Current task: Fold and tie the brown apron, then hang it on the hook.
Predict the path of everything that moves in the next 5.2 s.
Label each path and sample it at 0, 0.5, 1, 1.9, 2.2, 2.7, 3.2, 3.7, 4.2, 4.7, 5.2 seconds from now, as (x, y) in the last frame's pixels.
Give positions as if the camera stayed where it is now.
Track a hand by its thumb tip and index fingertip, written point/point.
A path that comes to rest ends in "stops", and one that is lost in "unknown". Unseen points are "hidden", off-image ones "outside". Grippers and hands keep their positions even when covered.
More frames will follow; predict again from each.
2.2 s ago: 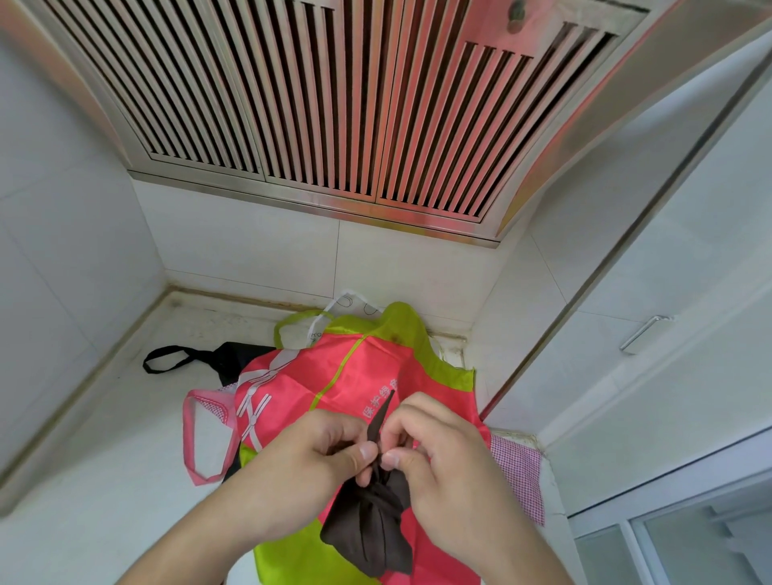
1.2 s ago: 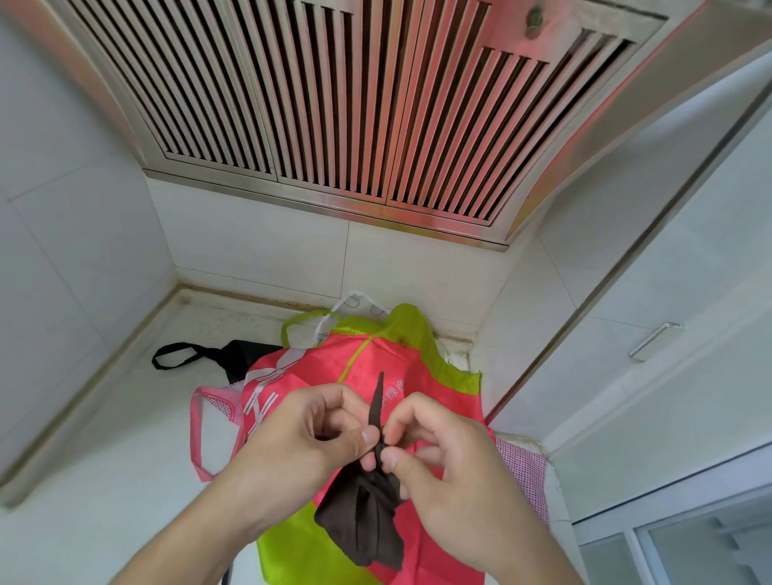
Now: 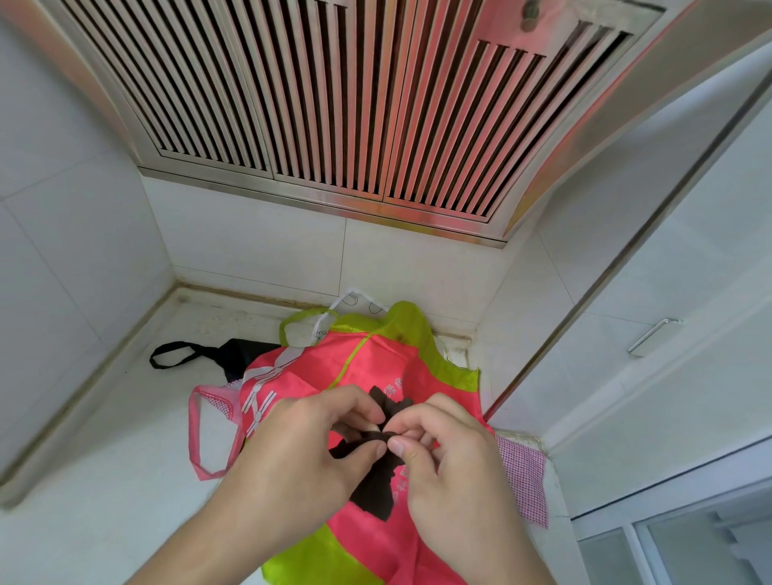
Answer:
brown apron: (375, 470) (391, 466) (385, 457) (389, 452) (391, 445) (404, 440) (411, 438) (366, 446) (312, 477) (109, 490) outside
left hand: (384, 451)/(385, 431) (392, 456)/(394, 439) (370, 445)/(381, 440) (405, 467)/(399, 453) (399, 446)/(396, 444) (368, 442)/(379, 448) (386, 446)/(383, 445) (368, 428)/(370, 401) (293, 461)/(300, 373) (56, 394)/(94, 414) outside
right hand: (398, 440)/(384, 440) (407, 436)/(393, 435) (404, 441)/(387, 438) (404, 436)/(386, 433) (400, 433)/(390, 430) (423, 436)/(430, 417) (435, 434)/(447, 420) (389, 460)/(393, 451) (277, 402)/(279, 429) (147, 398)/(120, 426) unknown

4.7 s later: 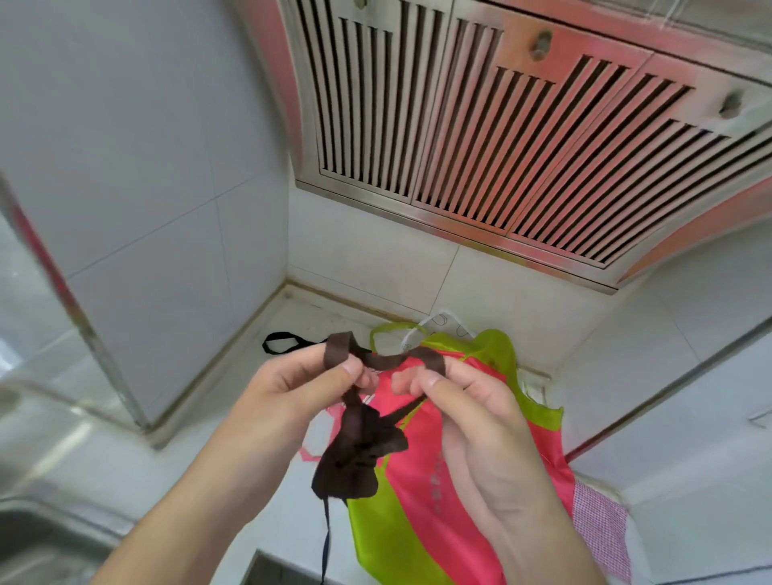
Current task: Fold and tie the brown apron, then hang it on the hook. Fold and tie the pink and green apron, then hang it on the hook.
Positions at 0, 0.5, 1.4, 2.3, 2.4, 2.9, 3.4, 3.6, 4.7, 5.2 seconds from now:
brown apron: (356, 446) outside hidden hidden hidden hidden hidden hidden hidden hidden
pink and green apron: (432, 452) (432, 452) (432, 452) (432, 452) (432, 452) (432, 452) (432, 452) (432, 452) (498, 376) (545, 417)
left hand: (361, 363)/(367, 384) (150, 566)/outside unknown
right hand: (424, 378)/(407, 396) outside unknown

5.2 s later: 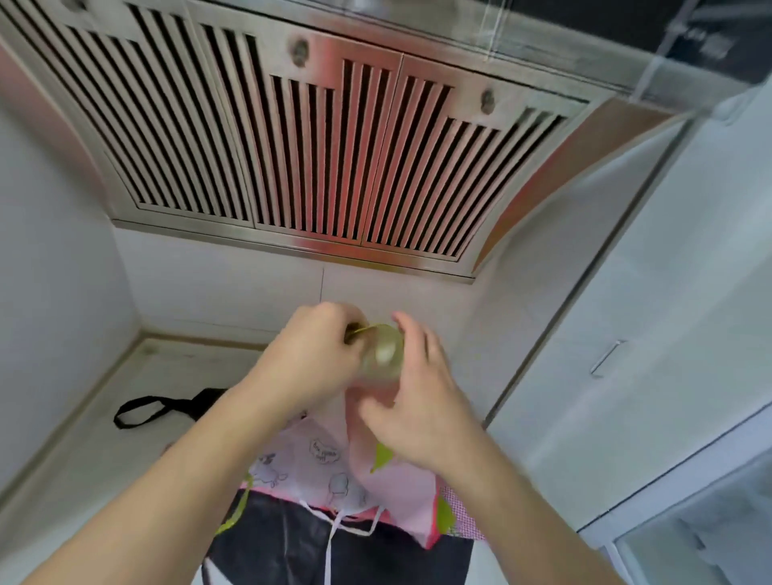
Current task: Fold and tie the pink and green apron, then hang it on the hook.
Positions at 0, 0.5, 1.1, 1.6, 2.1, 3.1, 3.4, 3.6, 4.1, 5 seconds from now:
pink and green apron: (380, 440) (394, 395) (374, 438) (399, 369) (350, 512) (345, 460) (337, 483) (339, 486) (341, 491) (355, 497)
left hand: (366, 333)/(359, 352) (277, 298)/(286, 293) (248, 335)/(251, 349) (238, 266)/(245, 254) (232, 409)/(217, 400) (274, 379)/(275, 344) (287, 562)/(298, 520) outside/(292, 533) outside (219, 506)/(224, 518)
right hand: (365, 393)/(394, 323) (519, 326)/(498, 321) (502, 358)/(497, 373) (573, 334)/(549, 303) (541, 430)/(536, 426) (423, 383)/(421, 353) outside/(368, 545) outside/(372, 554) outside (507, 506)/(502, 504)

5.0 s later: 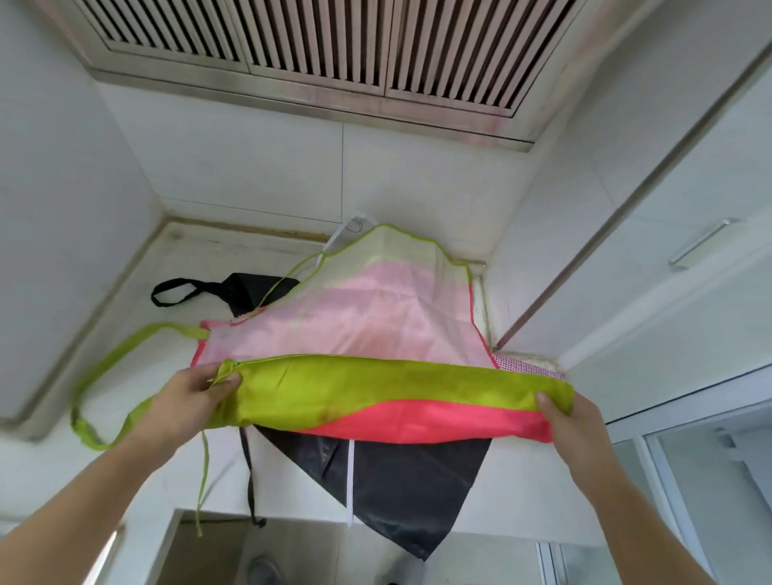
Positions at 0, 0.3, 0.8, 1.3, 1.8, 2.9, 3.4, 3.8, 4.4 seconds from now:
pink and green apron: (374, 380) (373, 451) (373, 458) (376, 462) (396, 450) (411, 457) (395, 432) (403, 442) (404, 441)
left hand: (238, 379)/(242, 390) (236, 437)/(225, 451) (259, 372)/(238, 391) (287, 387)/(269, 367) (294, 373)/(295, 379) (315, 386)/(291, 400) (279, 411)/(273, 413) (235, 494)/(233, 476) (232, 495)/(225, 493)
right hand: (537, 400)/(531, 398) (538, 460)/(532, 470) (530, 427)/(529, 428) (525, 483)/(545, 502) (547, 503)/(544, 495) (564, 474)/(563, 481) (545, 451)/(547, 454) (556, 453)/(558, 462) (558, 455)/(559, 460)

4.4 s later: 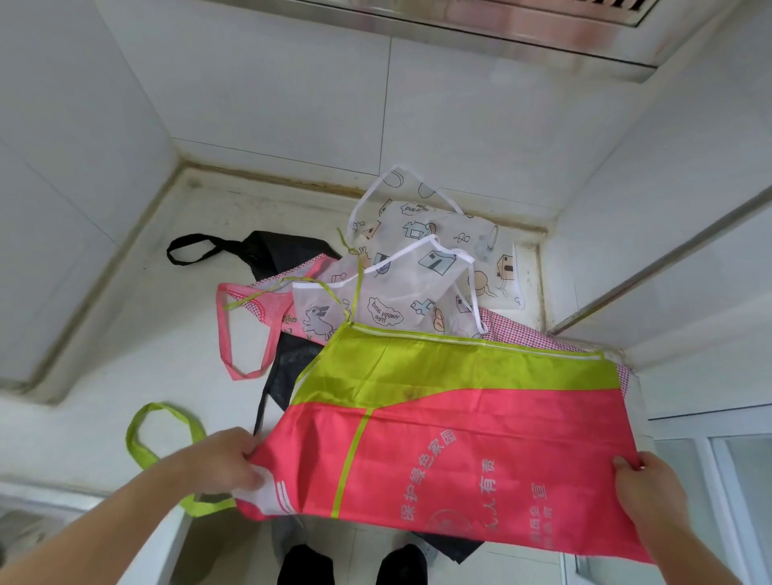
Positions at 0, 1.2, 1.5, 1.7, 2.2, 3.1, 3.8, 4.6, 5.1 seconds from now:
pink and green apron: (444, 437) (459, 441) (455, 436) (453, 442) (420, 432) (399, 429) (358, 334) (353, 337) (359, 342)
left hand: (253, 484)/(245, 478) (247, 453)/(225, 434) (264, 494)/(232, 550) (259, 504)/(262, 515) (187, 448)/(179, 453) (275, 423)/(270, 392) (270, 261)/(264, 274) (298, 391)/(278, 332) (299, 405)/(277, 337)
right hand: (623, 466)/(624, 472) (620, 502)/(646, 495) (619, 508)/(645, 504) (623, 511)/(638, 505) (602, 497)/(600, 490) (437, 355)/(437, 341) (397, 246)/(401, 247) (411, 372)/(423, 307) (421, 403)/(435, 326)

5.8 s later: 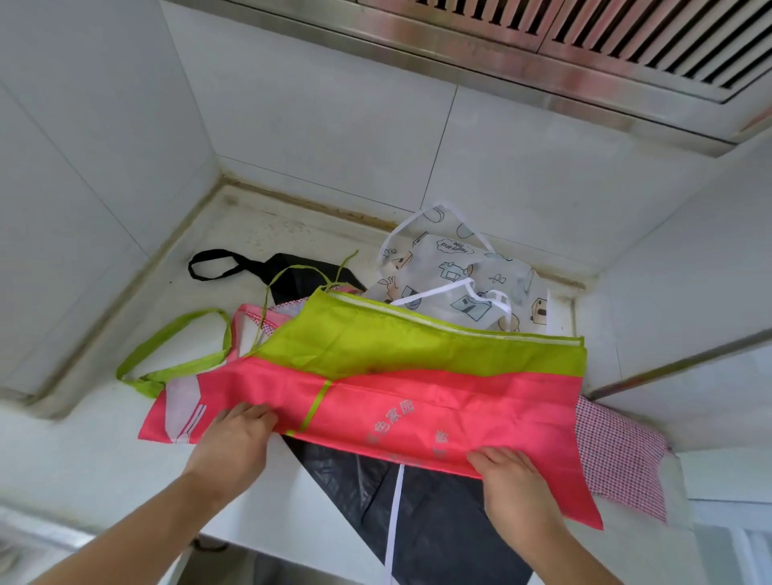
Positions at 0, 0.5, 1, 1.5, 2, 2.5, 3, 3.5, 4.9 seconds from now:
pink and green apron: (386, 392) (394, 454) (395, 430) (391, 426) (395, 428) (390, 410) (386, 407) (389, 415) (401, 428)
left hand: (237, 458)/(258, 447) (194, 426)/(215, 423) (203, 369)/(201, 374) (300, 420)/(316, 395) (335, 437)/(315, 377) (358, 422)/(344, 374) (317, 408)/(302, 359) (334, 423)/(341, 388) (413, 476)/(397, 391)
right hand: (508, 528)/(480, 493) (540, 486)/(529, 463) (555, 423)/(552, 428) (514, 438)/(517, 407) (446, 460)/(474, 407) (456, 427)/(471, 388) (493, 431)/(517, 395) (543, 470)/(592, 473) (532, 466)/(542, 459)

